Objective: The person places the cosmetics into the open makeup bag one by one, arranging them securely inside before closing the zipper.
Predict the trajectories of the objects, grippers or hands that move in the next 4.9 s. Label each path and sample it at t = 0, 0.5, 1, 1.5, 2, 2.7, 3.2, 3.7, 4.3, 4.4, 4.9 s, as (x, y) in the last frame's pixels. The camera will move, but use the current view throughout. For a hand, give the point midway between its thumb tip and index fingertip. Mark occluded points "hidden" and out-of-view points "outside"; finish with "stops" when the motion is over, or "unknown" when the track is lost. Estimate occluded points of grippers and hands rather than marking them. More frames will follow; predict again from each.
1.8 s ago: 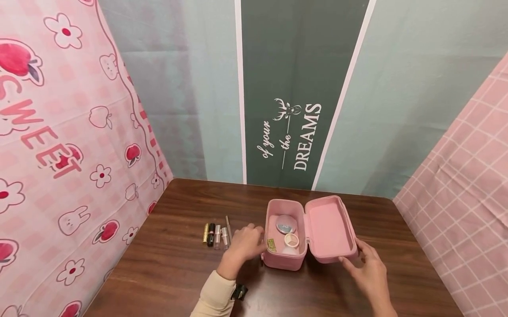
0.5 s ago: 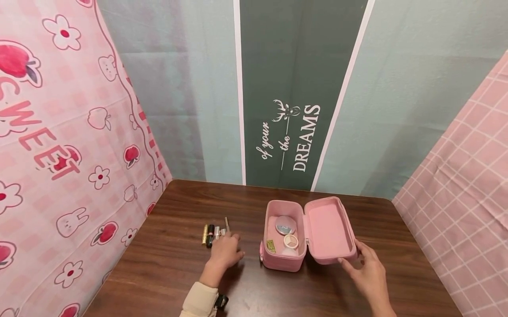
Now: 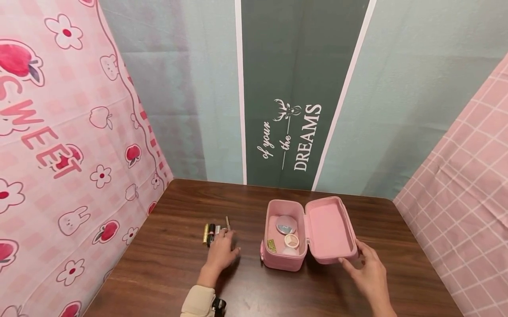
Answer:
pink lip gloss tube with silver cap: (224, 231) (224, 231) (225, 236) (224, 233) (226, 234) (230, 234) (233, 231) (240, 228) (250, 225) (252, 224) (260, 225)
left hand: (241, 243) (233, 242) (230, 244) (229, 246) (231, 246) (234, 244) (236, 239) (244, 235) (254, 233) (255, 233) (264, 235)

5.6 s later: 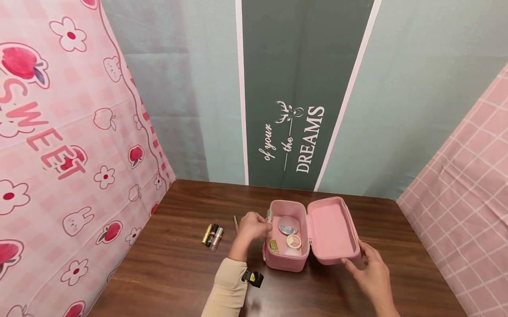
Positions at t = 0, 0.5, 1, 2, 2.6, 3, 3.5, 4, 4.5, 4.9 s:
pink lip gloss tube with silver cap: (269, 218) (272, 214) (275, 213) (280, 211) (279, 226) (278, 237) stops
left hand: (273, 229) (277, 227) (280, 225) (286, 221) (288, 229) (288, 225) (290, 231) (289, 235) (283, 237) (274, 240)

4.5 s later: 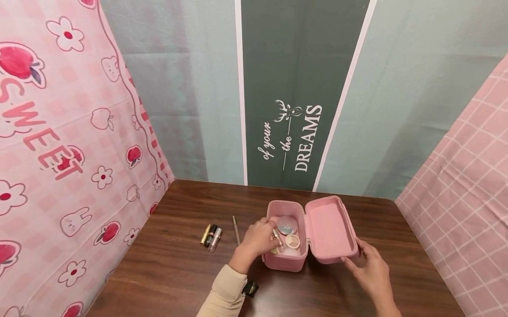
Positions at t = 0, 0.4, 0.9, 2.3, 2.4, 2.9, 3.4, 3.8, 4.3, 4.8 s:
gold lipstick tube: (206, 234) (206, 234) (206, 234) (206, 234) (206, 234) (206, 234) (206, 234) (204, 230) (201, 231) (195, 229)
left hand: (282, 237) (272, 241) (259, 249) (231, 247) (229, 247) (223, 244) (220, 244) stops

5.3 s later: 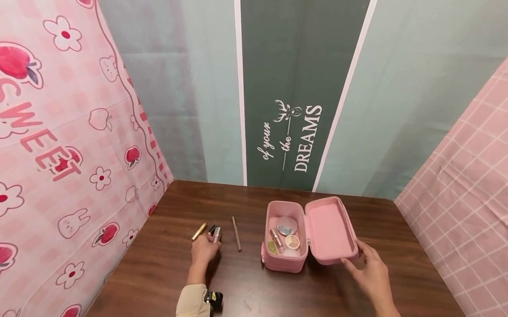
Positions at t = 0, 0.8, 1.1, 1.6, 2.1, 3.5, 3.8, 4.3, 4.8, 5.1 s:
pink lip gloss tube with silver band: (217, 235) (227, 235) (231, 234) (239, 230) (246, 229) (262, 220) (264, 218) (270, 214) (274, 211) (274, 210)
left hand: (219, 245) (231, 247) (235, 246) (242, 242) (250, 239) (267, 230) (270, 229) (276, 225) (280, 221) (280, 219)

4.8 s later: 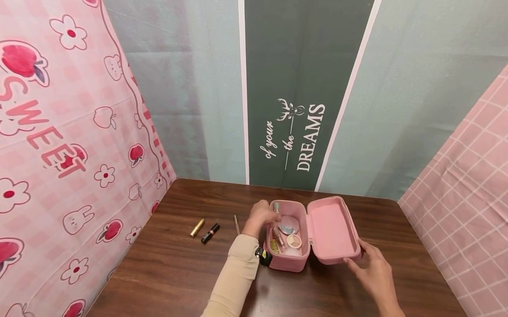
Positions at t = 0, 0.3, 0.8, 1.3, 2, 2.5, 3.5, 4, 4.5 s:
pink lip gloss tube with silver band: (276, 210) (276, 209) (277, 208) (277, 215) (276, 225) stops
left hand: (282, 220) (282, 219) (284, 216) (285, 215) (286, 214) (284, 223) (275, 234) (270, 235) (263, 238)

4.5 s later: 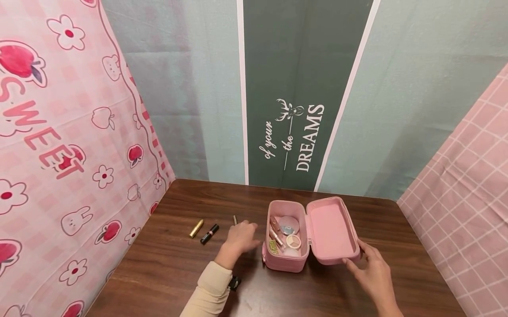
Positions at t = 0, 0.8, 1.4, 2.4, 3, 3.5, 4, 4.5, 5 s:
left hand: (262, 239) (247, 240) (233, 242) (215, 239) (209, 236) (212, 238) (212, 240) (213, 240) (218, 237)

